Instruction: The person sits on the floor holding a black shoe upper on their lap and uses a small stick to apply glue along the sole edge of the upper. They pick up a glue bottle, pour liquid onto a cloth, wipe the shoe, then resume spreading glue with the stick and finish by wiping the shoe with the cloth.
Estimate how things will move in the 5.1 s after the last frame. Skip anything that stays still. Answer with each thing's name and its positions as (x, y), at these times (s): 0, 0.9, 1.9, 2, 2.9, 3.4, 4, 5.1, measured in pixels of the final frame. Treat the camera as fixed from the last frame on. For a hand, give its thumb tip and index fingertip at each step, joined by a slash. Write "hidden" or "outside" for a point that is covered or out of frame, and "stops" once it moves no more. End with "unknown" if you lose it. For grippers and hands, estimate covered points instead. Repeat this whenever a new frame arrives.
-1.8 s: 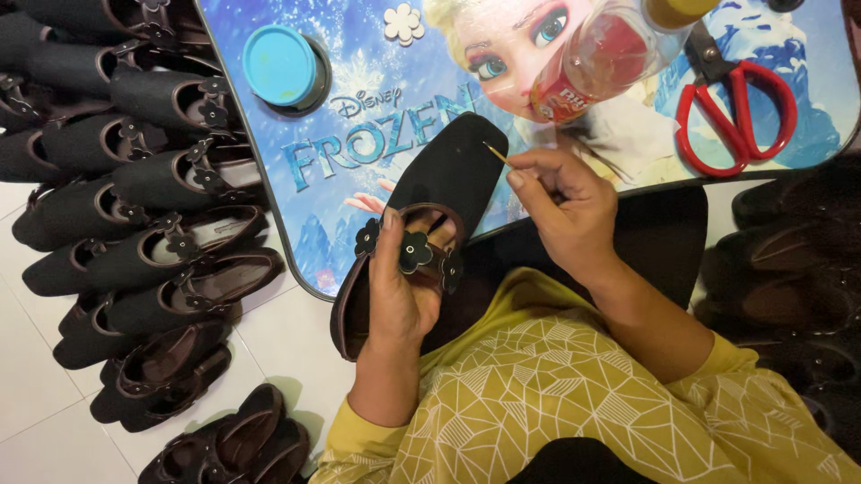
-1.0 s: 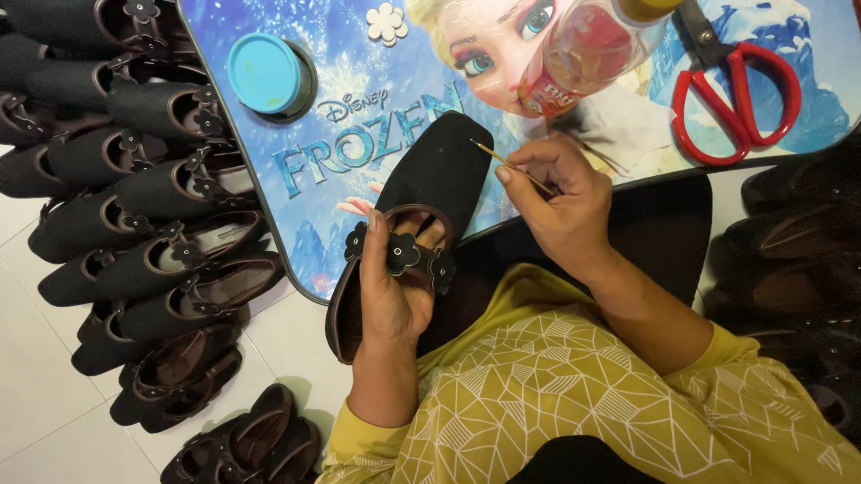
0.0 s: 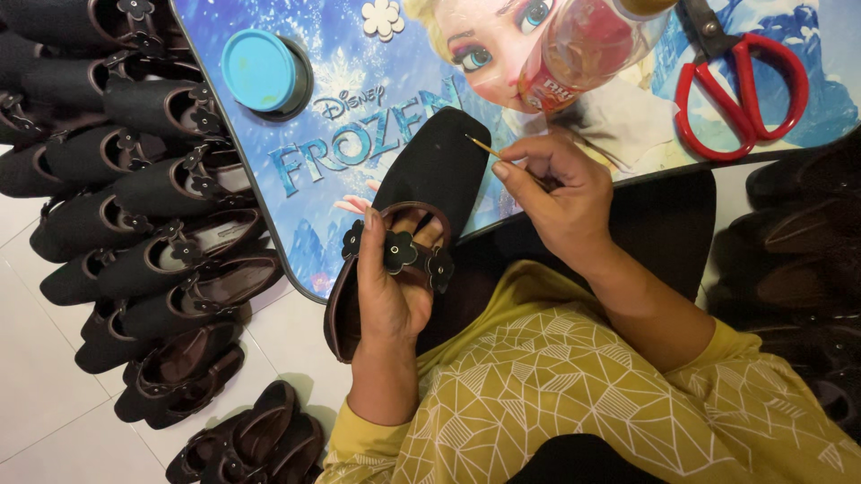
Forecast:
black shoe with flower strap: (409, 222) (402, 221) (381, 236) (378, 239) (362, 249) stops
thin wooden stick: (500, 157) hidden (694, 73) (667, 83) (486, 151) (530, 138) (515, 154) (488, 170)
plastic bottle with yellow cap and red label: (589, 46) (589, 46) (589, 46) (584, 43) (542, 85) (561, 95) (570, 97) (528, 122)
left hand: (364, 219)/(394, 199) (342, 207)/(403, 198) (342, 197)/(367, 226) (340, 204)/(370, 226) (340, 212)/(359, 213) (335, 208)/(360, 214) (333, 208)/(362, 217) (347, 216)/(366, 222)
right hand: (502, 168)/(510, 157) (638, 131)/(649, 123) (588, 123)/(666, 3) (524, 126)/(594, 19) (511, 139)/(457, 97) (529, 144)/(513, 92) (550, 141)/(504, 101) (505, 164)/(464, 121)

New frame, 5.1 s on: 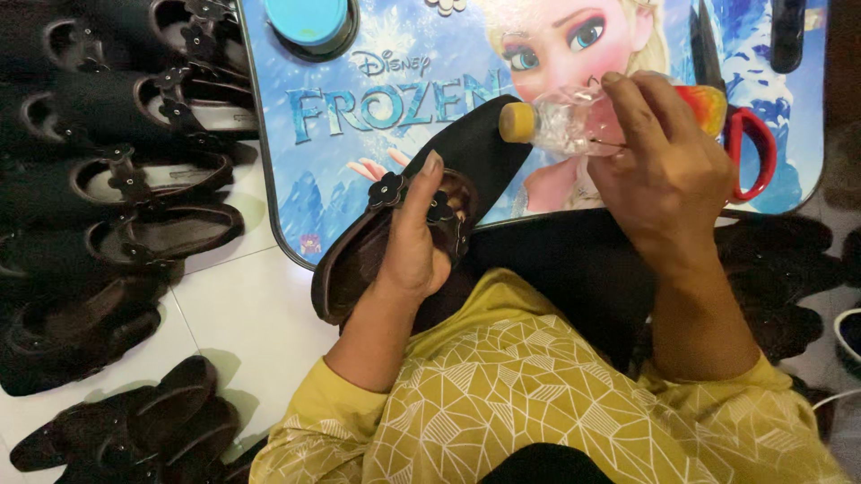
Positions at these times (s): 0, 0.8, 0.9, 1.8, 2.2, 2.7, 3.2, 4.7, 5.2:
black shoe with flower strap: (429, 202) (422, 206) (425, 206) (442, 300) (436, 375) (438, 370) (427, 370) (445, 267) (456, 251)
thin wooden stick: (605, 144) hidden hidden hidden hidden hidden hidden hidden (508, 383)
plastic bottle with yellow cap and red label: (613, 118) (638, 107) (682, 94) (666, 45) (616, 103) (616, 103) (616, 103) hidden hidden
small white cloth: (656, 111) (656, 111) (656, 111) (639, 120) (632, 124) (573, 140) (598, 211) (488, 272) (493, 285)
left hand: (428, 163)/(442, 175) (425, 167)/(441, 172) (422, 166)/(440, 168) (308, 270)/(382, 286) (333, 364)/(395, 317) (345, 358)/(385, 349) (342, 354)/(390, 310) (355, 280)/(438, 237) (365, 269)/(441, 223)
right hand: (613, 144)/(614, 84) (621, 146)/(664, 69) (635, 136)/(712, 59) (628, 104)/(754, 10) (652, 199)/(675, 180) (602, 194)/(604, 185) (630, 263)/(619, 250) (495, 317)/(496, 317) (490, 344)/(483, 337)

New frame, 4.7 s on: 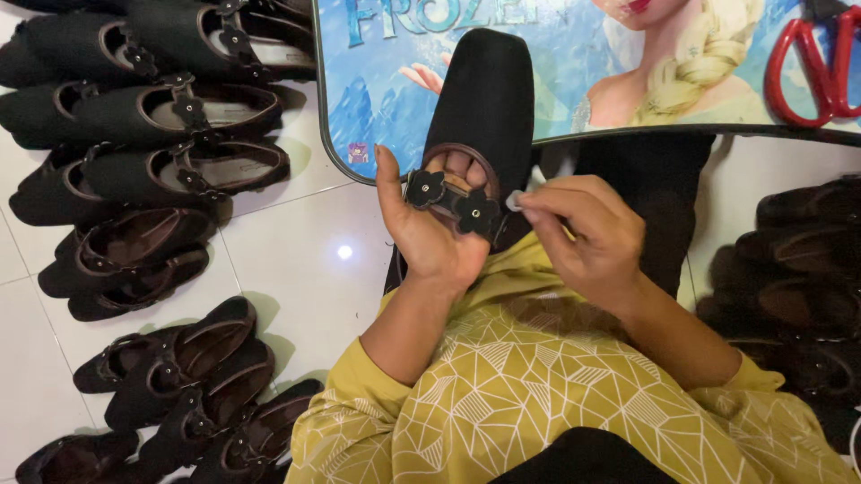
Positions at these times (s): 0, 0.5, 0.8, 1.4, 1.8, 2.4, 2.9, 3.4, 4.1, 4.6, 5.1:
black shoe with flower strap: (474, 141) (489, 133) (474, 122) (468, 118) (475, 118) (488, 126) (454, 129) (488, 147) (488, 150) (476, 176) (461, 198)
thin wooden stick: hidden (541, 273) (535, 269) (523, 262) (515, 257) hidden hidden hidden hidden hidden hidden
small white cloth: (525, 195) (533, 198) (571, 155) (522, 221) (496, 206) (554, 200) (542, 188) (524, 221) (510, 231) (550, 206) (734, 40)
left hand: (372, 148)/(467, 106) (384, 144)/(473, 104) (367, 141)/(455, 97) (353, 142)/(430, 115) (360, 144)/(447, 135) (382, 163)/(472, 106) (331, 146)/(417, 150) (391, 190)/(458, 183) (451, 256)/(509, 164) (562, 259)/(535, 175) (430, 236)/(455, 220)
right hand: (530, 204)/(531, 196) (522, 232)/(514, 216) (577, 181)/(577, 174) (533, 222)/(526, 212) (517, 222)/(497, 204) (561, 187)/(558, 180) (549, 191)/(550, 190) (536, 220)/(534, 214) (514, 243)/(516, 233) (573, 196)/(571, 191) (672, 130)/(667, 77)

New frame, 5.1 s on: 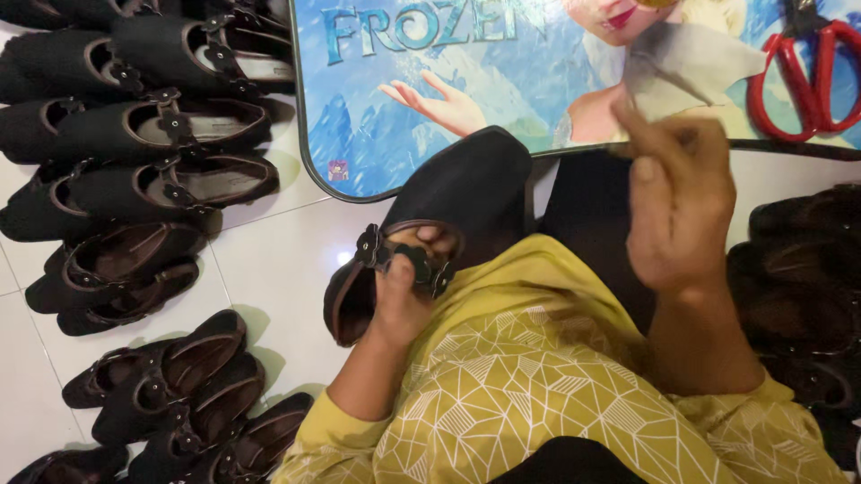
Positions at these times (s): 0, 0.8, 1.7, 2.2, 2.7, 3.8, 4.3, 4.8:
black shoe with flower strap: (433, 222) (457, 216) (458, 219) (457, 219) (457, 222) (467, 210) stops
left hand: (401, 261)/(430, 243) (442, 242)/(460, 219) (447, 248)/(463, 223) (435, 244)/(459, 222) (409, 237)/(450, 241) (387, 230)/(473, 176) stops
right hand: (635, 160)/(626, 109) (564, 191)/(552, 171) (557, 195)/(546, 170) (543, 195)/(544, 183) (551, 191)/(550, 179) (542, 186)/(542, 170) (537, 189)/(541, 175) (533, 187)/(536, 172)

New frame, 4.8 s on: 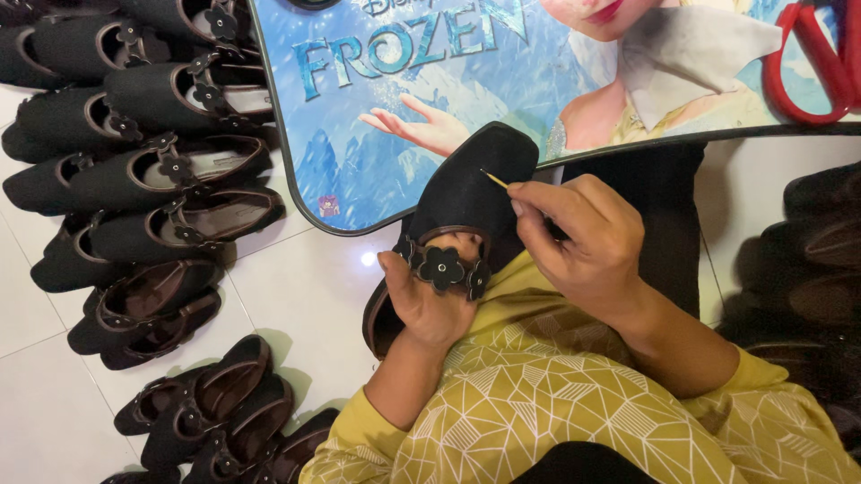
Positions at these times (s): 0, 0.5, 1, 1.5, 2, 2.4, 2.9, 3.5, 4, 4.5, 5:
thin wooden stick: (507, 187) (509, 189) (511, 177) (508, 187) (513, 191) (540, 179) (525, 178) (533, 177) (518, 180) (533, 171) (524, 184)
left hand: (375, 254)/(461, 189) (372, 249)/(461, 209) (373, 253)/(460, 228) (375, 253)/(460, 215) (372, 250)/(458, 241) (318, 237)/(397, 147) (326, 232)/(410, 150) (325, 230)/(420, 148) (324, 227)/(435, 150) (321, 224)/(414, 143) (362, 235)/(457, 214)
right hand: (521, 197)/(520, 185) (522, 195)/(521, 184) (522, 194)/(527, 182) (520, 196)/(523, 182) (525, 204)/(528, 190) (545, 185)/(551, 173) (540, 184)/(539, 173) (547, 180)/(542, 169) (531, 190)/(535, 179) (546, 176)/(547, 163) (534, 192)/(541, 179)

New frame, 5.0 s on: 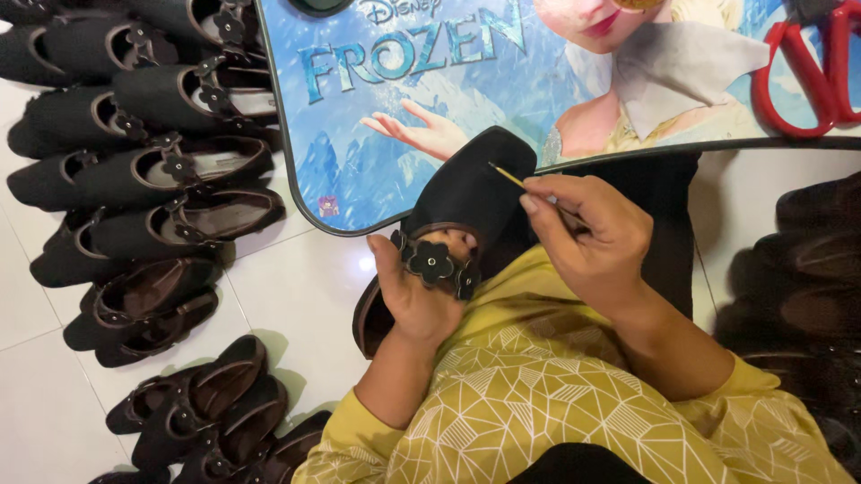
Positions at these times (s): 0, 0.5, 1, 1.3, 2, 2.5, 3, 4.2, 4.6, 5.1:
thin wooden stick: (523, 186) (517, 188) (516, 186) (527, 182) (515, 191) (521, 189) (512, 188) (498, 216) (534, 204) (554, 186)
left hand: (362, 234)/(457, 215) (371, 237)/(446, 246) (369, 237)/(446, 265) (360, 236)/(465, 167) (345, 221)/(465, 158) (346, 219)/(462, 158) (349, 214)/(466, 156) (365, 220)/(446, 251) (474, 269)/(485, 238) (359, 218)/(462, 193)
right hand: (533, 194)/(540, 181) (532, 190)/(532, 180) (526, 196)/(530, 182) (539, 188)/(540, 175) (527, 203)/(528, 193) (536, 199)/(537, 185) (528, 203)/(530, 191) (514, 217)/(508, 210) (554, 209)/(554, 199) (571, 196)/(572, 184)

